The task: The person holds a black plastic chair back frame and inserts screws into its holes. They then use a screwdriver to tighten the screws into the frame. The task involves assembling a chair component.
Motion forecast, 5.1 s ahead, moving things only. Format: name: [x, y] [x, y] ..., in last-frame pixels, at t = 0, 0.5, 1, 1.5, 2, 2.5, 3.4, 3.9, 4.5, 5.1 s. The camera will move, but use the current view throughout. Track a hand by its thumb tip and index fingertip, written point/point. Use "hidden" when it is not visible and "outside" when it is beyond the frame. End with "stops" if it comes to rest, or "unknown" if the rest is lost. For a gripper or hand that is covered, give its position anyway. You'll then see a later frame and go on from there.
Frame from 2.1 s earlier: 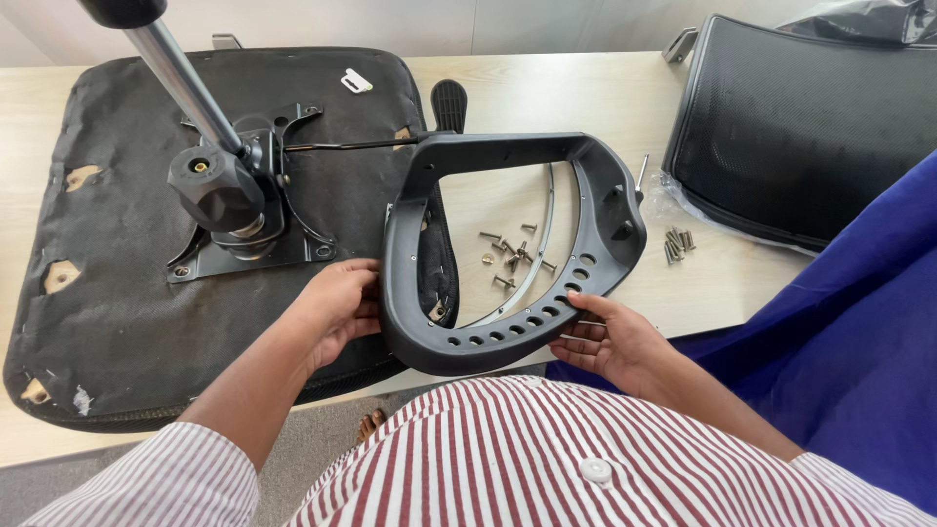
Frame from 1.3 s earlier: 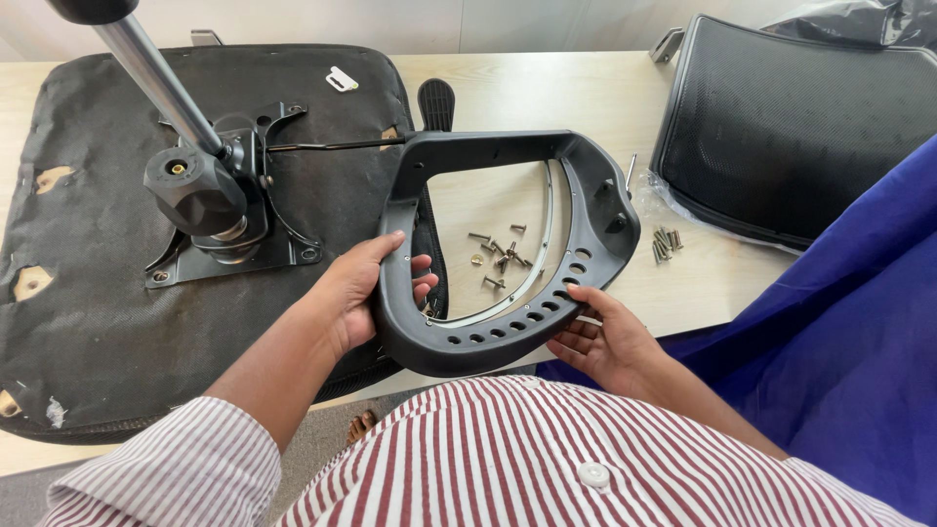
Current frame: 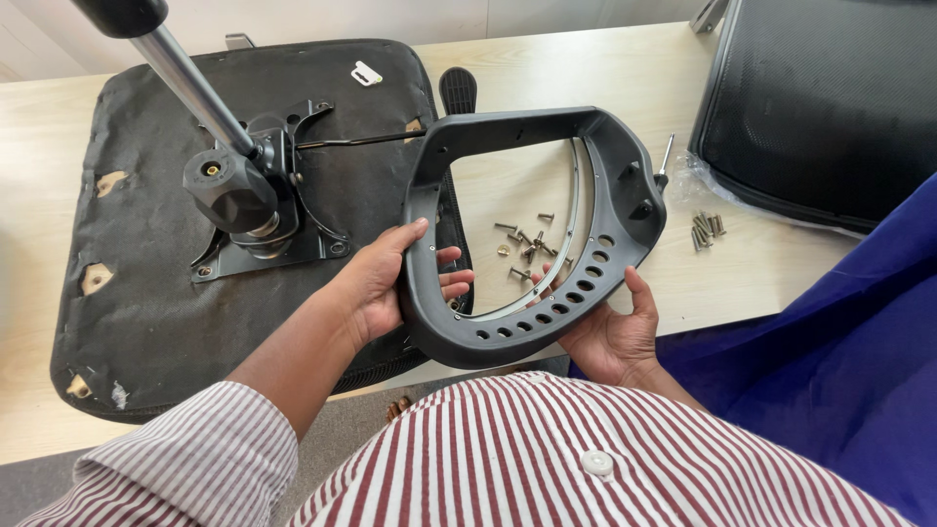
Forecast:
left hand: [418, 220]/[441, 249] [419, 230]/[425, 241] [417, 237]/[423, 245] [421, 245]/[425, 251] [425, 249]/[440, 257] [427, 256]/[425, 253] [425, 253]/[429, 253] [425, 249]/[429, 254] [428, 242]/[444, 251] [407, 219]/[434, 241]
right hand: [630, 269]/[567, 261] [634, 272]/[567, 266] [634, 274]/[572, 271] [607, 269]/[564, 276] [589, 278]/[566, 275] [614, 260]/[578, 262] [629, 246]/[593, 250] [624, 245]/[589, 243] [623, 252]/[585, 245] [617, 259]/[582, 248]

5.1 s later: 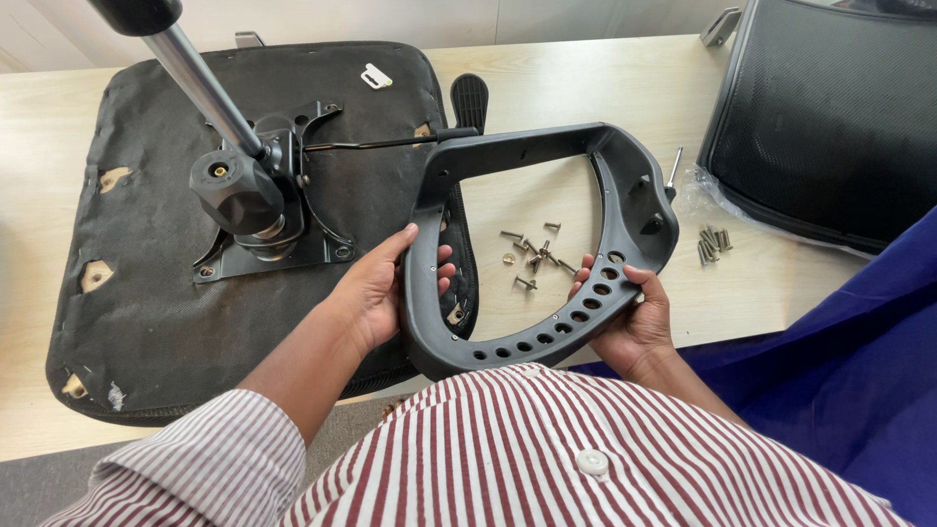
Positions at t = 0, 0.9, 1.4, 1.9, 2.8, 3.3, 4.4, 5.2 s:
left hand: [414, 224]/[440, 246] [398, 199]/[440, 225] [411, 214]/[433, 226] [411, 207]/[440, 220] [428, 194]/[434, 199] [379, 183]/[434, 190] [423, 216]/[435, 214] [420, 213]/[434, 212]
right hand: [624, 269]/[589, 257] [620, 274]/[591, 258] [618, 272]/[587, 261] [597, 275]/[584, 289] [606, 270]/[586, 287] [600, 270]/[580, 285] [594, 285]/[575, 298] [594, 282]/[575, 297]

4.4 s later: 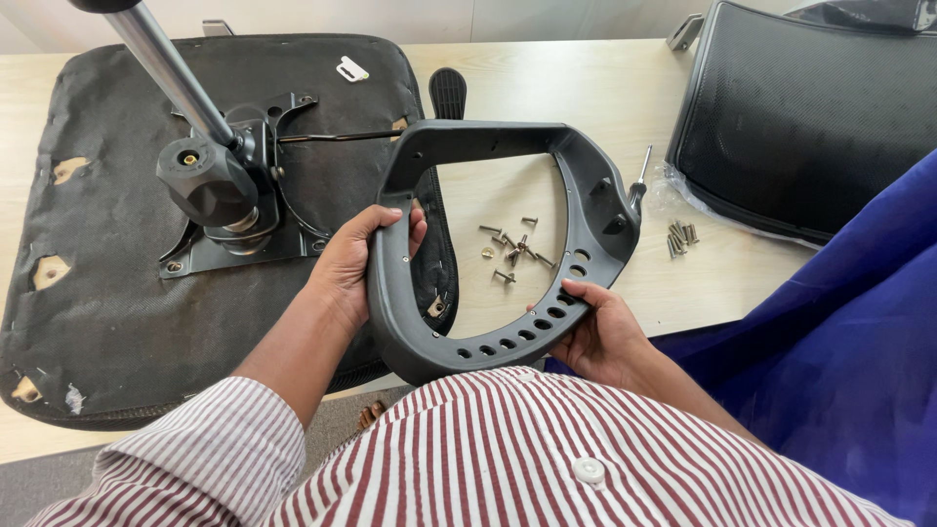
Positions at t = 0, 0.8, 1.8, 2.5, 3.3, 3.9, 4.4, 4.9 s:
left hand: [399, 213]/[411, 210] [396, 210]/[410, 209] [398, 196]/[413, 201] [416, 180]/[436, 191] [372, 182]/[407, 188] [389, 185]/[412, 198] [391, 208]/[409, 216] [388, 242]/[401, 264]

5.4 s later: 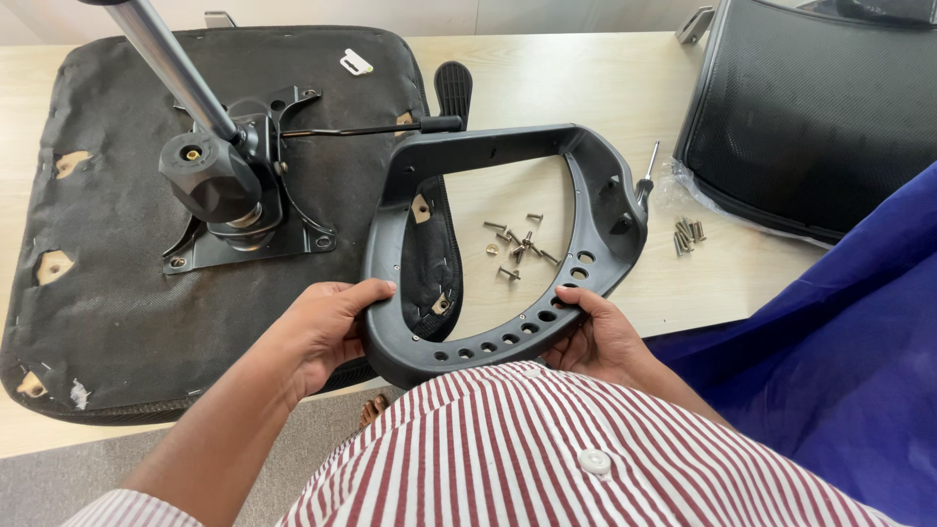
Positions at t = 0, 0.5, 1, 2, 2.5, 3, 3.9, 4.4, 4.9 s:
black plastic chair frame with holes: [589, 243] [589, 243] [586, 243] [580, 253] [574, 257] [570, 254] [584, 244] [574, 247] [567, 244]
left hand: [387, 284]/[392, 305] [392, 287]/[393, 304] [388, 283]/[391, 299] [548, 264]/[556, 275] [546, 268]/[551, 280] [549, 271]/[550, 266] [562, 229]/[551, 235] [577, 176]/[585, 179] [574, 156]/[570, 149]
right hand: [559, 287]/[559, 302] [559, 289]/[557, 306] [557, 287]/[556, 301] [545, 306]/[537, 314] [534, 319]/[526, 329] [579, 285]/[581, 321] [600, 239]/[589, 238] [599, 235]/[591, 232] [592, 230]/[585, 225]

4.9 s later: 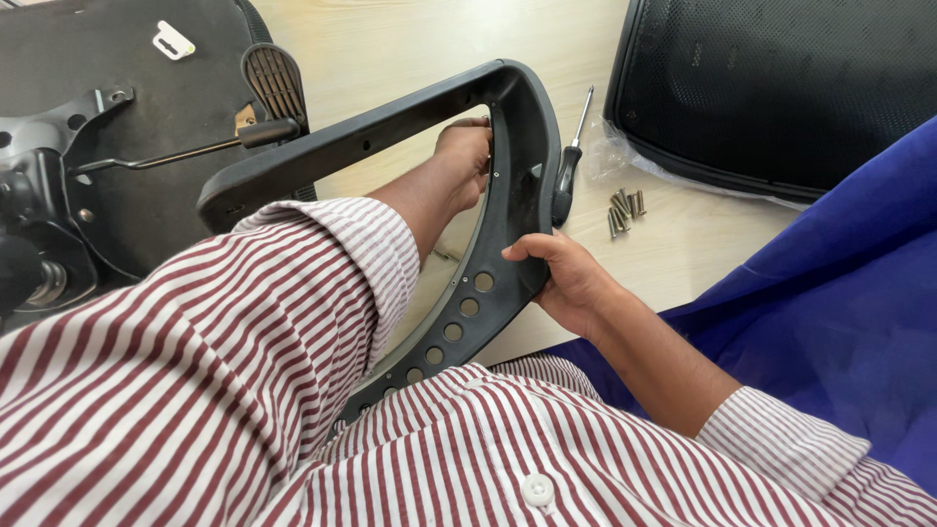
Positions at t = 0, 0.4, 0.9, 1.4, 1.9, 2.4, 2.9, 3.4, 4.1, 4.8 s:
left hand: [499, 131]/[496, 118] [492, 126]/[505, 112] [495, 107]/[511, 111] [491, 103]/[501, 110] [493, 101]/[502, 124] [490, 110]/[501, 110] [485, 108]/[503, 110] [480, 103]/[499, 109] [479, 98]/[494, 103] [486, 107]/[493, 109]

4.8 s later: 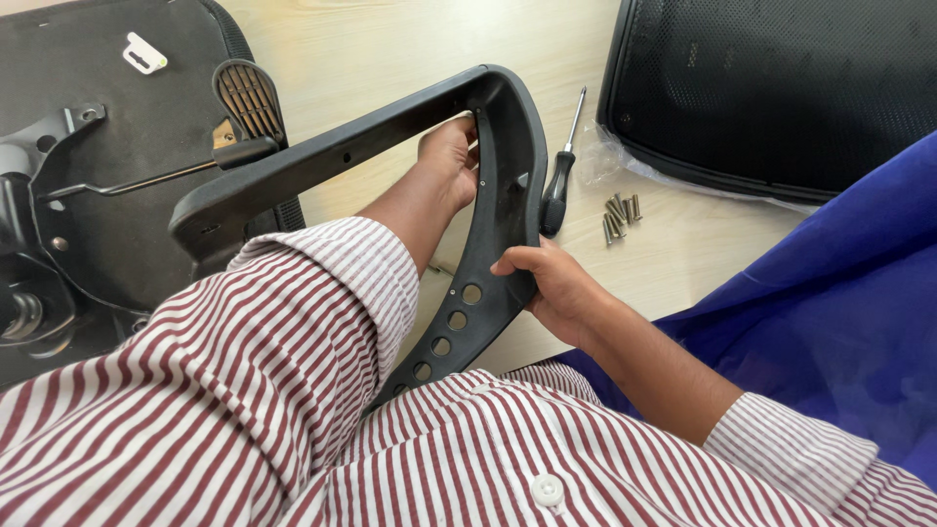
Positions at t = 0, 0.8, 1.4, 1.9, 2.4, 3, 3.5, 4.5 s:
left hand: [479, 116]/[486, 118] [478, 103]/[483, 108] [482, 100]/[483, 105] [474, 114]/[480, 112] [477, 117]/[484, 121] [474, 112]/[488, 112] [479, 109]/[486, 112] [497, 109]/[490, 120]

